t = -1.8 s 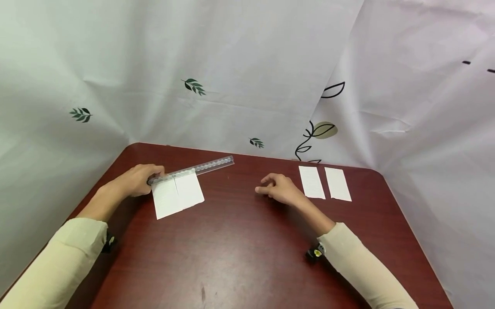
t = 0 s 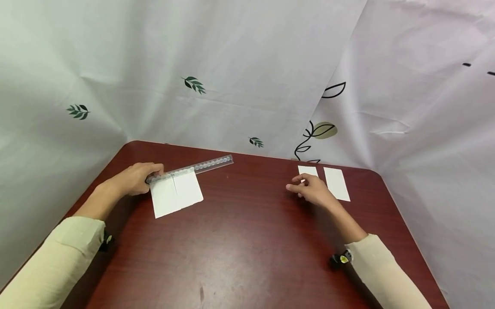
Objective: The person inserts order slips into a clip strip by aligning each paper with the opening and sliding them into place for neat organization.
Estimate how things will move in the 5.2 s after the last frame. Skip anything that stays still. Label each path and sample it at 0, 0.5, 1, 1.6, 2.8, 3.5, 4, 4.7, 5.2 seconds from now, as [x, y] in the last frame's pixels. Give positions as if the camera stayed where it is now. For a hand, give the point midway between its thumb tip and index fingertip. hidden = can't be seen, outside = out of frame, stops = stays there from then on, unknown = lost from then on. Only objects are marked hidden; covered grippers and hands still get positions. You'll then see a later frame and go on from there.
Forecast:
right hand: [288, 185] [293, 183] [300, 181] [304, 180] [317, 182] [328, 183] [332, 186] [337, 186] [339, 188]

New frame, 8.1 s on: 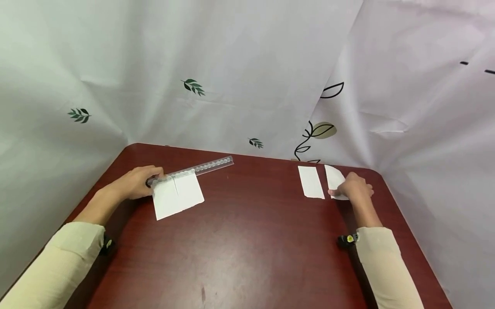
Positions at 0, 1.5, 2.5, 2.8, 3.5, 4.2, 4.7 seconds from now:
white paper order slip: [336, 182] [339, 179] [345, 180] [348, 180] [347, 177] [345, 175] [343, 175]
right hand: [341, 189] [339, 187] [348, 184] [354, 183] [351, 179] [350, 175] [348, 174]

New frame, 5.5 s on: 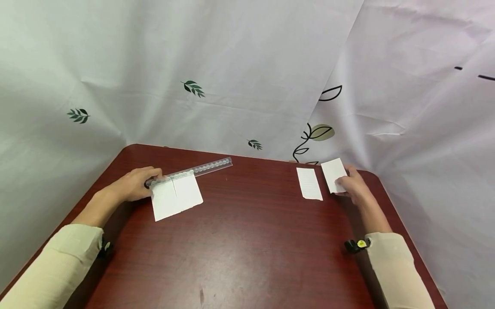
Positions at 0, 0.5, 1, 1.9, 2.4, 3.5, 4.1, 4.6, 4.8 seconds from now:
white paper order slip: [335, 175] [332, 176] [329, 176] [321, 177] [319, 178] [313, 177] [310, 178] [305, 178] [304, 178]
right hand: [341, 175] [337, 175] [335, 175] [327, 176] [324, 176] [317, 175] [312, 177] [308, 176] [307, 176]

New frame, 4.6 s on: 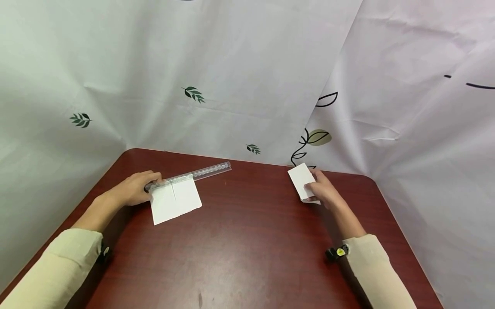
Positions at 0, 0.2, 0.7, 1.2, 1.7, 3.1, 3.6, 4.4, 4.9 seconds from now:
white paper order slip: [302, 181] [302, 181] [297, 181] [293, 180] [290, 179] [276, 183] [275, 184] [272, 181] [270, 180]
right hand: [306, 179] [304, 179] [300, 179] [295, 177] [293, 176] [283, 183] stops

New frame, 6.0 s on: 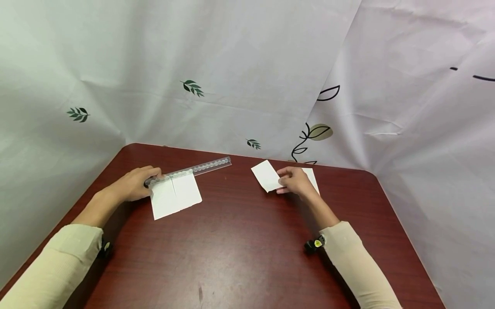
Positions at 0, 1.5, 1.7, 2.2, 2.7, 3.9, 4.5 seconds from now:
white paper order slip: [267, 176] [262, 178] [261, 178] [259, 177] [258, 177] [253, 174] [249, 173]
right hand: [276, 179] [270, 179] [270, 179] [267, 178] [267, 178] [262, 176] [258, 175]

